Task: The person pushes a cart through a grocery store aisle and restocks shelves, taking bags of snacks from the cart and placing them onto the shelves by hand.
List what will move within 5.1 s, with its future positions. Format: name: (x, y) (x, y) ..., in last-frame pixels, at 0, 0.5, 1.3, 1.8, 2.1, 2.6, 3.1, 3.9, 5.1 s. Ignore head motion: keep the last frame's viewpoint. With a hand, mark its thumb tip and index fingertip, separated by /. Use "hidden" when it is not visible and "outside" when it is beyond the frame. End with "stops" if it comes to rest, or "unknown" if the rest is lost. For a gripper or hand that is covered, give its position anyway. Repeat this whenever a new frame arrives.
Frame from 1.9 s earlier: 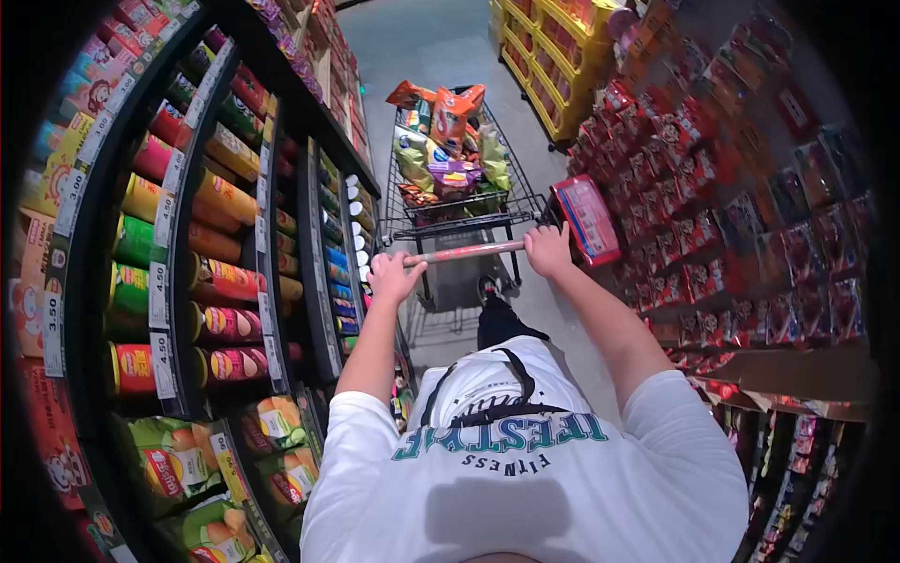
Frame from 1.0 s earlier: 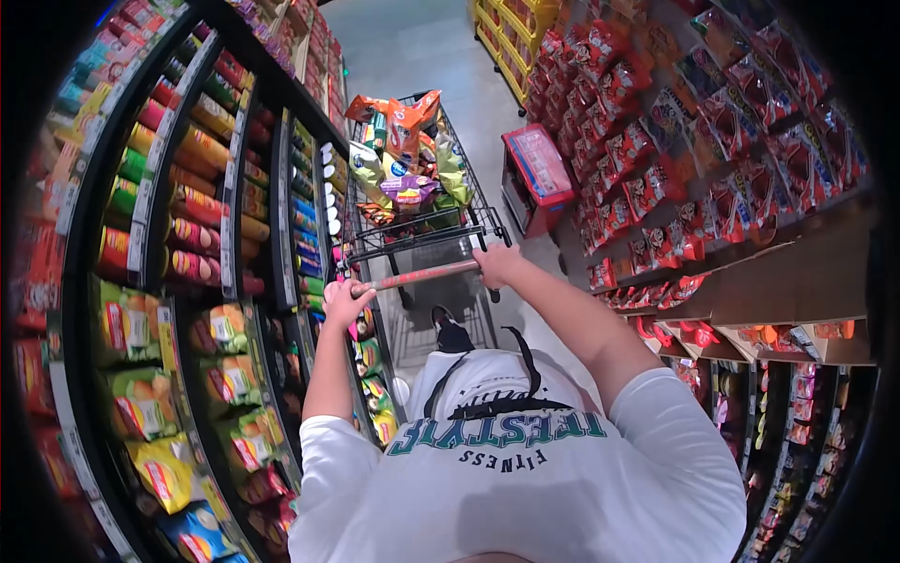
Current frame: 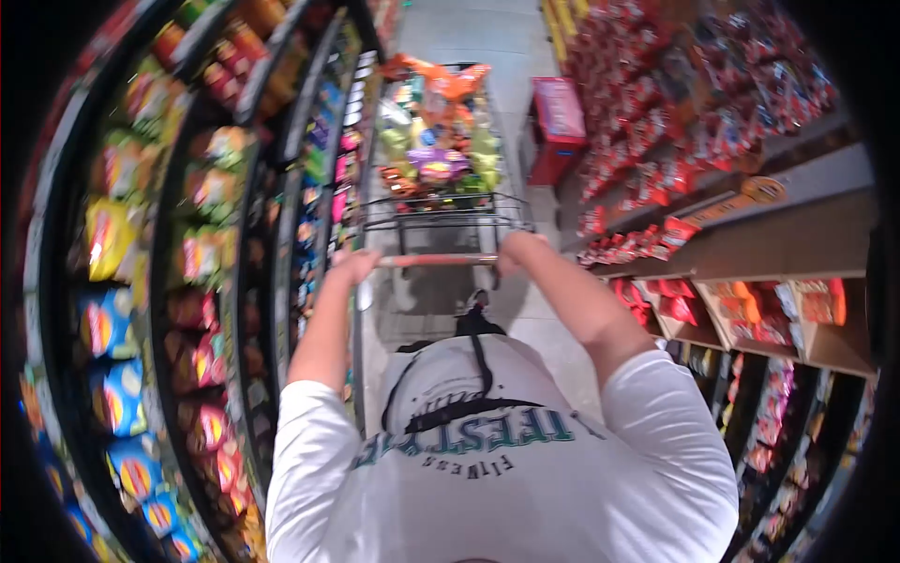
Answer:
wire shopping cart with snack bags: (443, 180) (435, 259) (450, 416) (464, 516) (463, 543) outside outside outside outside
left hand: (378, 257)/(372, 262) (386, 341)/(377, 329) (393, 456)/(384, 441) (424, 541)/(413, 535) outside/(418, 557) outside outside outside outside
right hand: (506, 282)/(514, 273) (518, 364)/(521, 348) (514, 481)/(517, 462) (519, 540)/(518, 532) (519, 560)/(516, 553) outside/(532, 558) outside/(529, 562) outside outside

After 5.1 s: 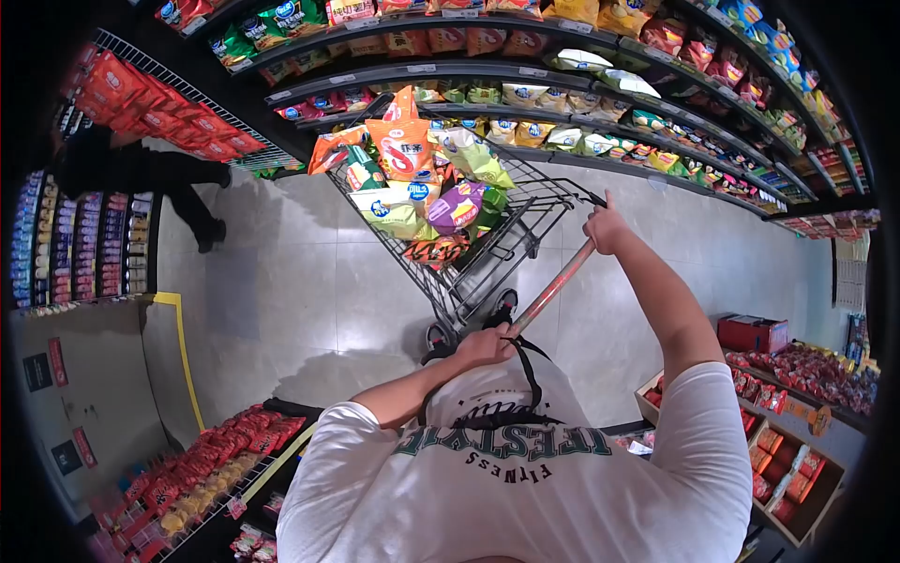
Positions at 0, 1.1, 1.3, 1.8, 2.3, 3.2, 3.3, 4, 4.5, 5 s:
wire shopping cart with snack bags: (453, 222) (428, 193) (408, 184) (353, 173) (321, 177) (334, 193) (346, 185) (329, 200) (329, 196) (324, 193)
left hand: (517, 342)/(506, 332) (542, 274)/(532, 272) (526, 268)/(522, 266) (468, 230)/(470, 236) (410, 221)/(405, 221) (424, 212)/(420, 218) (432, 192)/(430, 198) (396, 148)/(398, 156) (375, 136)/(379, 143) (361, 132)/(365, 137)
right hand: (601, 240)/(599, 239) (552, 200)/(543, 188) (530, 179)/(520, 173) (456, 143)/(455, 144) (415, 152)/(415, 152) (403, 155)/(400, 159) (407, 144)/(405, 149) (357, 143)/(355, 145) (338, 148)/(336, 150) (323, 153)/(324, 157)

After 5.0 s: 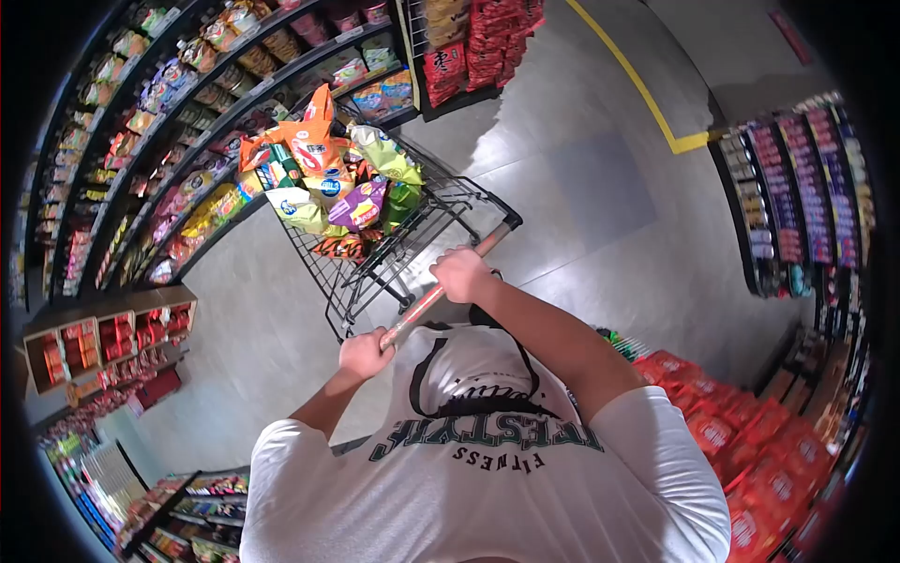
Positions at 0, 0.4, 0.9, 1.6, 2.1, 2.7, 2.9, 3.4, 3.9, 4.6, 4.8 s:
wire shopping cart with snack bags: (368, 215) (375, 214) (353, 206) (369, 197) (365, 214) (337, 216) (314, 220) (253, 244) (206, 278) (170, 311) (160, 318)
left hand: (391, 346)/(384, 341) (430, 335)/(422, 335) (453, 289)/(445, 289) (479, 211)/(471, 217) (461, 244)/(457, 251) (395, 263)/(391, 266) (370, 246)/(368, 253) (296, 277)/(295, 280) (238, 312)/(235, 316) (191, 344)/(190, 349) (180, 349)/(179, 354)
right hand: (449, 284)/(445, 278) (469, 258)/(465, 255) (462, 203)/(460, 202) (460, 151)/(452, 152) (449, 187)/(448, 189) (410, 194)/(398, 194) (384, 186)/(378, 186) (312, 206)/(316, 201) (250, 245)/(253, 243) (203, 287)/(209, 280) (196, 296)/(202, 290)

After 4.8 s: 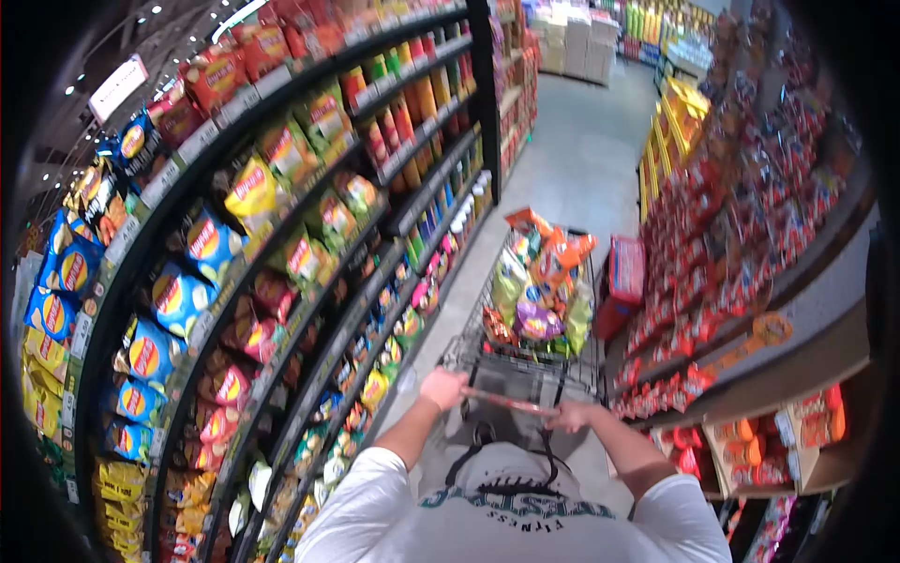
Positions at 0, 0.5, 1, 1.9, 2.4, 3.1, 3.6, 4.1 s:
wire shopping cart with snack bags: (536, 324) (525, 253) (527, 214) (533, 202) (530, 209) (511, 250) (484, 289) (465, 358)
left hand: (467, 391)/(459, 385) (467, 315)/(464, 308) (475, 264)/(473, 261) (481, 243)/(481, 243) (480, 252)/(476, 253) (463, 289)/(464, 291) (433, 329)/(433, 331) (399, 397)/(401, 397)
right hand: (546, 427)/(557, 427) (546, 341)/(552, 333) (549, 290)/(551, 291) (555, 266)/(551, 269) (555, 271)/(552, 271) (549, 320)/(550, 316) (514, 370)/(517, 362) (490, 440)/(491, 432)

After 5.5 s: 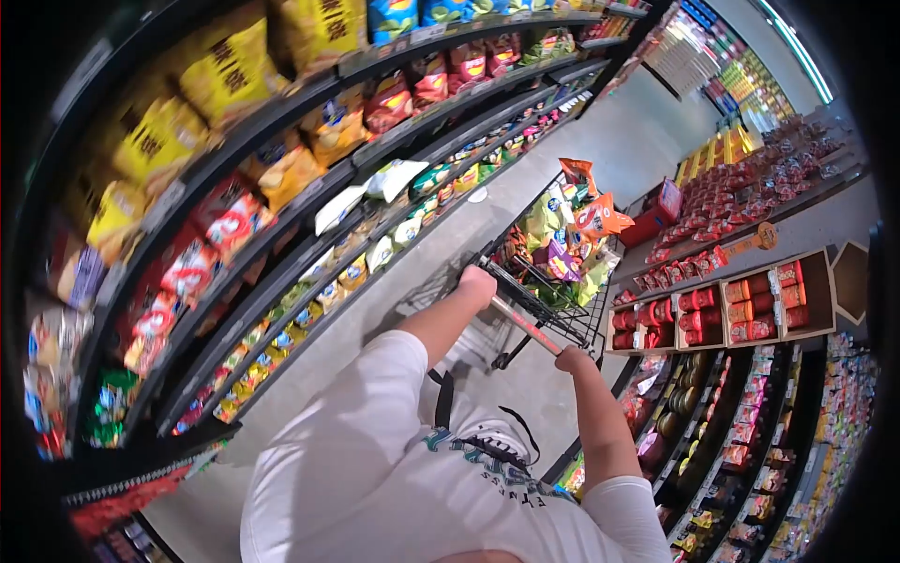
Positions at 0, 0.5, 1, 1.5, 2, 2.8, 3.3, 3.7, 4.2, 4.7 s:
wire shopping cart with snack bags: (551, 267) (529, 331) (499, 390) (437, 486) (392, 532) (395, 533) (414, 487) (434, 461) (438, 455) (454, 434)
left hand: (481, 298)/(480, 295) (445, 349)/(439, 336) (411, 389)/(408, 379) (363, 496)/(360, 484) outside/(329, 556) outside/(330, 561) (345, 502)/(336, 490) (338, 475)/(335, 469) (354, 475)/(348, 469) (364, 457)/(359, 451)
right hand: (561, 362)/(566, 359) (512, 419)/(517, 415) (485, 463)/(493, 458) (436, 538)/(446, 538) outside outside (406, 541)/(422, 538) (403, 529)/(418, 520) (417, 530)/(429, 525) (429, 511)/(444, 508)

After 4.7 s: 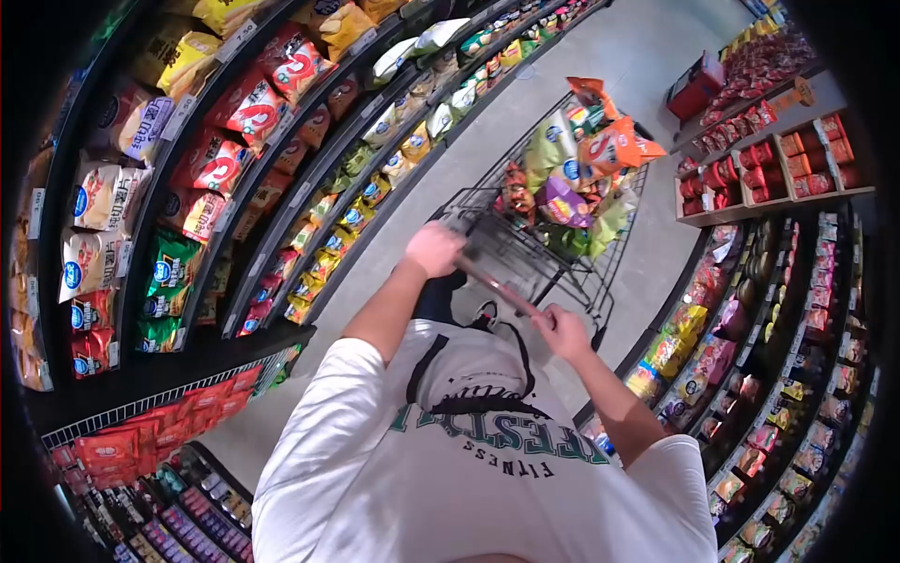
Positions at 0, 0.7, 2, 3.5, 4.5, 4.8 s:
wire shopping cart with snack bags: (554, 215) (587, 210) (591, 244) (554, 228) (541, 197) (544, 187)
left hand: (457, 260)/(451, 252) (486, 229)/(483, 219) (478, 233)/(478, 226) (454, 276)/(447, 273) (467, 272)/(462, 271) (476, 269)/(473, 266)
right hand: (535, 321)/(549, 322) (548, 300)/(559, 306) (512, 333)/(527, 328) (546, 325)/(551, 330) (569, 285)/(575, 283) (590, 270)/(594, 268)

